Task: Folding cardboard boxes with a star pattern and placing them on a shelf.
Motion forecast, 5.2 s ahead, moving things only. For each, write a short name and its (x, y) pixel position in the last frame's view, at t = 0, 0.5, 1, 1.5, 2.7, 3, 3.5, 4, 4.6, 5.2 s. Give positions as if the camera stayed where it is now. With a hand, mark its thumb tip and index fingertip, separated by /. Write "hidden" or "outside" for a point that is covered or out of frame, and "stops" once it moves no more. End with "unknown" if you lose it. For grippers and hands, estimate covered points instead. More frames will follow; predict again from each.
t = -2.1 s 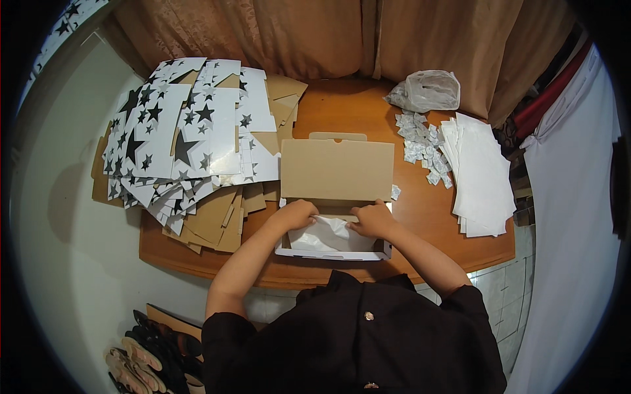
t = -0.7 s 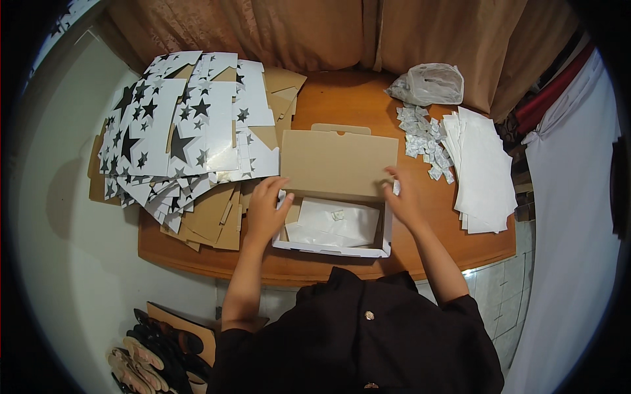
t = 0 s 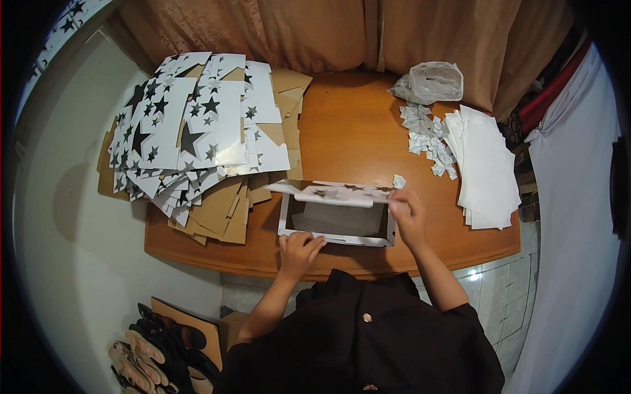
left hand: (324, 246)/(321, 239) (333, 251)/(328, 244) (331, 255)/(334, 253) (326, 241)/(323, 226) (324, 245)/(327, 233) (326, 245)/(333, 236) (327, 242)/(330, 230) stops
right hand: (388, 209)/(390, 201) (358, 254)/(363, 222) (357, 245)/(352, 223) (358, 245)/(348, 226) (372, 244)/(369, 236) (370, 244)/(369, 237) (346, 253)/(346, 246) (344, 245)/(354, 243) (347, 242)/(353, 240) (355, 236)/(362, 224)

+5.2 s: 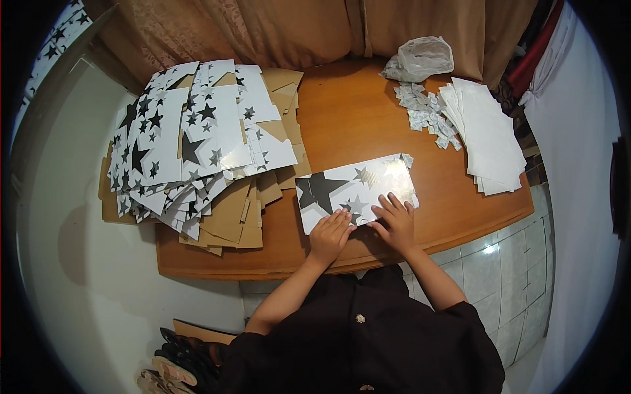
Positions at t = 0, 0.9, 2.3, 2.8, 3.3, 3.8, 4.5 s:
left hand: (352, 227)/(347, 217) (348, 233)/(338, 227) unknown
right hand: (374, 220)/(379, 207) (397, 179)/(396, 163) unknown

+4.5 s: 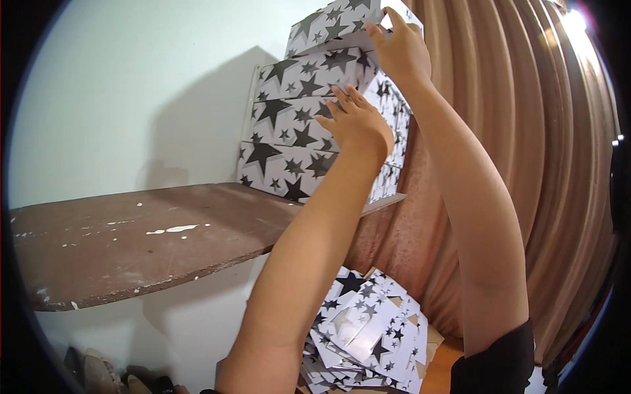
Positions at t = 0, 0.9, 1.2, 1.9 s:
star-patterned cardboard box: (350, 28) (336, 44) (336, 44) hidden
left hand: (374, 125)/(344, 85) (349, 145)/(342, 94) (437, 199)/(448, 158) outside
right hand: (371, 26)/(390, 15) (415, 39)/(399, 34) (516, 191)/(511, 169) outside

